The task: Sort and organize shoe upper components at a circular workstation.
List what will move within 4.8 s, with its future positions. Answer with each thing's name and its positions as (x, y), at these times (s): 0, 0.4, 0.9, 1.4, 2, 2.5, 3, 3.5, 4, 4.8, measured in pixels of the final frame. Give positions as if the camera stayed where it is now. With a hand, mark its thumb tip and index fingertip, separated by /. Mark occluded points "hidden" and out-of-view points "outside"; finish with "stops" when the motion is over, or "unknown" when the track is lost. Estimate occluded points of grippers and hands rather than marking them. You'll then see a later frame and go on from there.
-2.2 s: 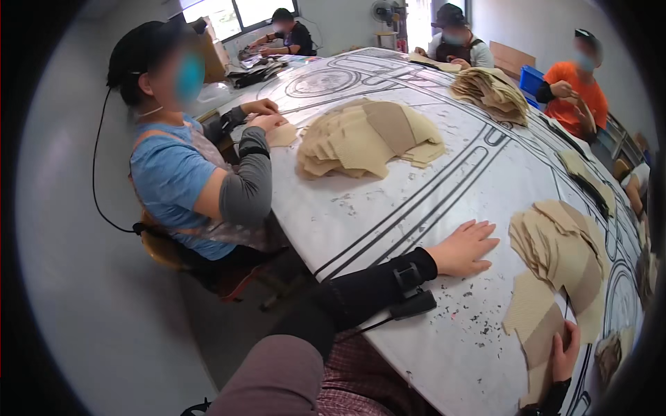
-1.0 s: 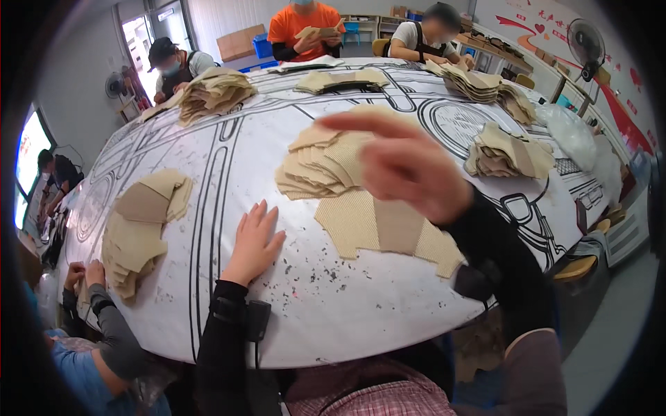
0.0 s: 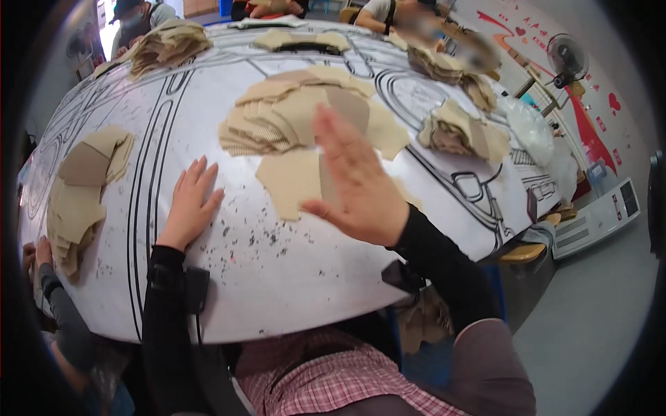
beige mesh shoe upper with brown band: (317, 182) (336, 185) (332, 210) stops
left hand: (218, 193)/(212, 166) (223, 193)/(219, 164) (224, 197)/(217, 168) (226, 195)/(218, 167) (226, 197)/(219, 168) (225, 196)/(218, 169) (226, 197)/(219, 168) (216, 178)/(197, 133) (231, 205)/(221, 172) unknown
right hand: (301, 206)/(320, 120) (342, 189)/(339, 176) (337, 207)/(331, 180) (339, 207)/(331, 182) unknown

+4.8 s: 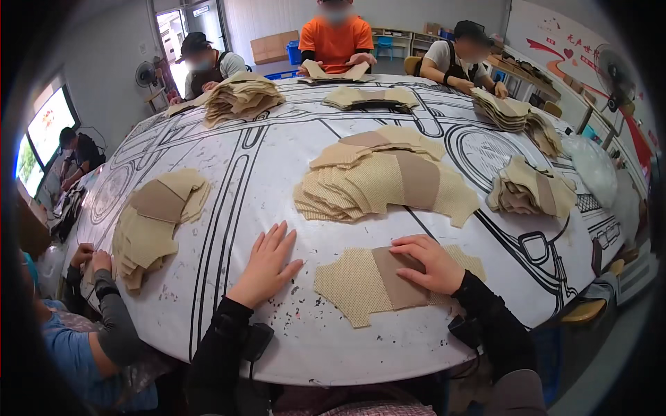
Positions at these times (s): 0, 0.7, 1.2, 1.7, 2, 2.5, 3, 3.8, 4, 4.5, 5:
right hand: (399, 273)/(394, 251) (351, 170)/(357, 152) (389, 268)/(382, 246) (394, 271)/(387, 245) stops

